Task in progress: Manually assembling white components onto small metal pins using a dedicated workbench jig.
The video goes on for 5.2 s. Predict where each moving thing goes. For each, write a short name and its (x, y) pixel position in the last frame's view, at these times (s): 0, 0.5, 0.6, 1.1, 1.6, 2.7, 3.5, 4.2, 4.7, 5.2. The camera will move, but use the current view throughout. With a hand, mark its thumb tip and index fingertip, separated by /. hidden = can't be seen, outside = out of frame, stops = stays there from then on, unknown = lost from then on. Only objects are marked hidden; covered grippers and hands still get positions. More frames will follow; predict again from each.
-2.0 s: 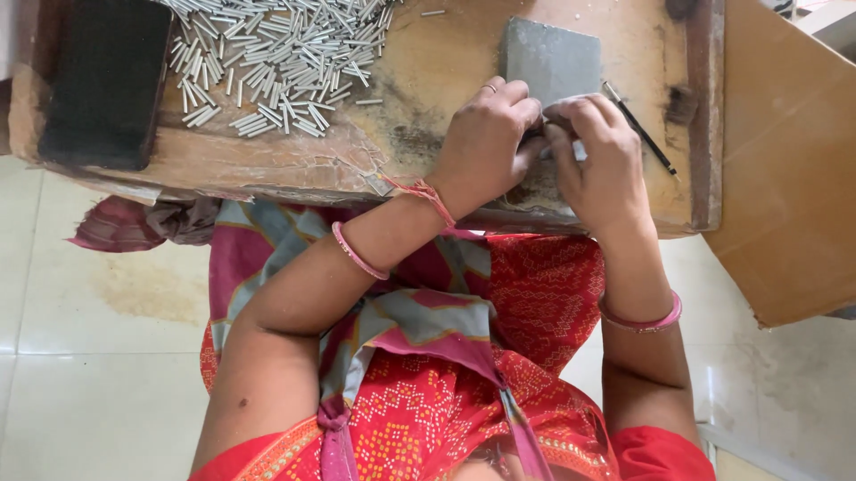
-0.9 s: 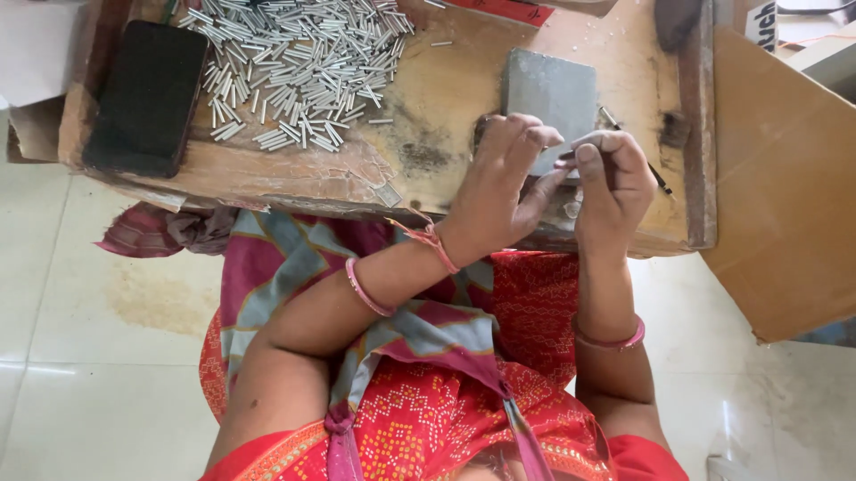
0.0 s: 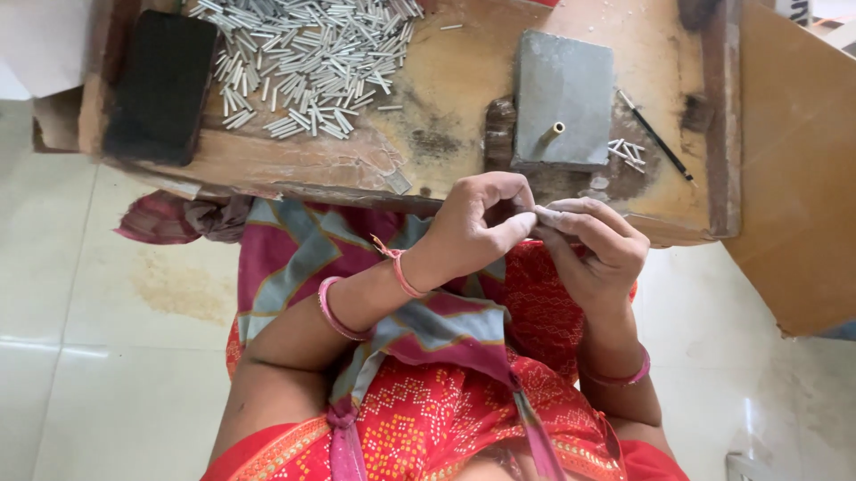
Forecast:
small silver-white tube: hidden hidden hidden (546, 218) hidden (555, 240) (549, 244) (551, 248) (555, 253) (548, 248)
left hand: (526, 219)/(520, 217) (404, 107)/(409, 97) (396, 107)/(400, 95) (538, 220)/(552, 210) (542, 239)/(564, 213) (549, 245)/(541, 238) (541, 249)/(536, 245) (542, 253)/(536, 246) (548, 254)/(539, 252) (547, 253)/(537, 245)
right hand: (538, 225)/(547, 213) (539, 237)/(543, 229) (539, 239)/(544, 231) (561, 230)/(560, 221) (569, 229)/(569, 222) (576, 255)/(579, 249) (566, 254)/(570, 249) (563, 262)/(578, 234) (567, 257)/(577, 247) (558, 251)/(568, 244)

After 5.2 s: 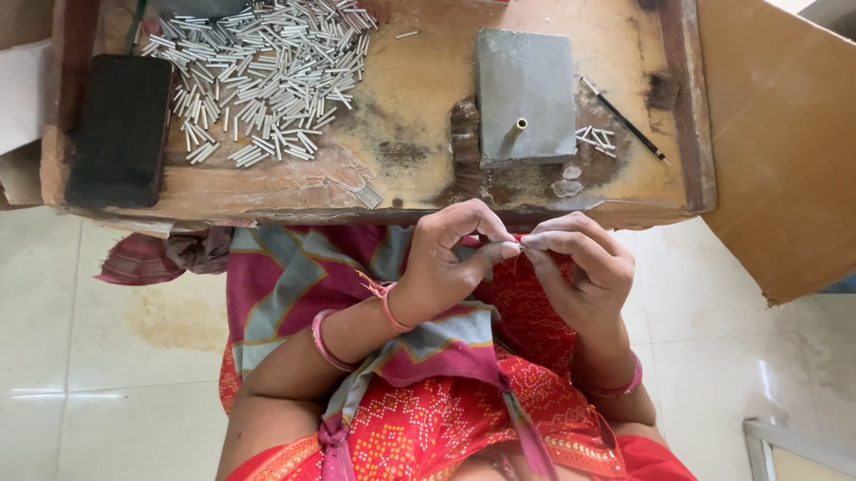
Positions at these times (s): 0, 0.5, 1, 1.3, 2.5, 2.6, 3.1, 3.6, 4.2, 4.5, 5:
small silver-white tube: (516, 244) (432, 187) (476, 218) (489, 223) (504, 103) hidden hidden hidden hidden hidden hidden
left hand: (516, 250)/(505, 243) (429, 190)/(414, 193) (467, 218)/(459, 223) (490, 225)/(476, 229) (446, 62)/(481, 60) (438, 61)/(478, 57) (447, 154)/(452, 134) (455, 154)/(459, 137) (484, 194)/(476, 193) (481, 204)/(479, 206) (340, 115)/(353, 101)
right hand: (528, 246)/(535, 239) (480, 175)/(484, 171) (482, 214)/(489, 210) (489, 226)/(493, 220) (511, 114)/(506, 100) (494, 129)/(493, 124) (472, 154)/(470, 144) (504, 142)/(506, 137) (481, 224)/(484, 212) (488, 208)/(493, 200) (513, 210)/(509, 203)

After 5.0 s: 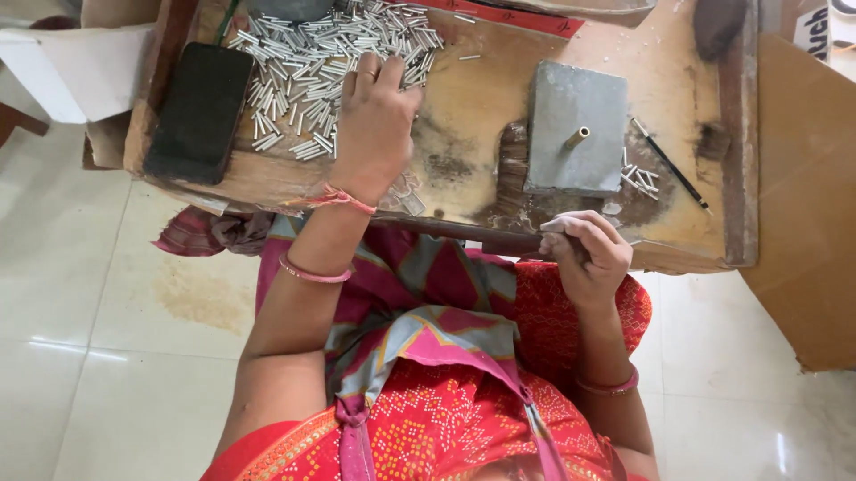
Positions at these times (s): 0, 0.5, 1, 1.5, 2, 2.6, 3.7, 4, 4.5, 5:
small silver-white tube: hidden hidden hidden (569, 261) (565, 273) (559, 275) (555, 276) (559, 278) (607, 230) (650, 186)
left hand: (398, 116)/(413, 105) (535, 231)/(548, 225) (559, 266)/(579, 249) (549, 278)/(575, 273) (555, 280)/(546, 274) (550, 282)/(544, 273) (550, 282)/(541, 280) (554, 282)/(541, 286) (556, 301)/(535, 283) (561, 257)/(534, 174)
right hand: (554, 230)/(552, 222) (552, 238)/(549, 233) (587, 253)/(582, 251) (581, 279)/(579, 269) (583, 280)/(580, 275) (562, 280)/(563, 262) (561, 282)/(568, 281) (564, 280)/(572, 280) (567, 308)/(567, 297) (657, 197)/(673, 194)

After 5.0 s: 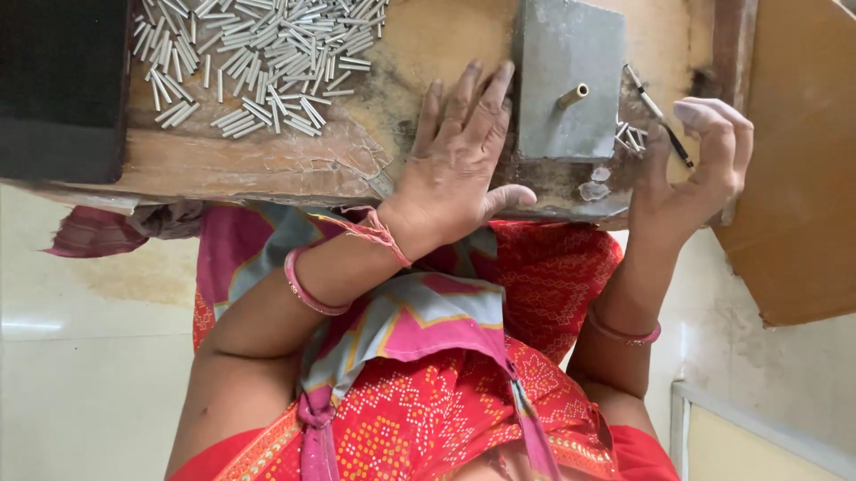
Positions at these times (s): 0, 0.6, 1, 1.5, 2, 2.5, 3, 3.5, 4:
small silver-white tube: (651, 104) (653, 67) stops
left hand: (536, 197)/(507, 87) (486, 35)/(526, 25) (478, 135)/(489, 105) (505, 154)/(513, 120) (533, 187)/(530, 184) (457, 136)/(464, 125) (381, 73)/(386, 56) (532, 182)/(547, 169) (538, 234)/(556, 202)
right hand: (657, 118)/(678, 114) (506, 131)/(505, 114) (500, 131)/(505, 121) (539, 162)/(537, 156) (529, 202)/(546, 181) (527, 193)/(538, 187) (531, 186)/(537, 182) (561, 174)/(553, 170) (550, 222)/(548, 202)

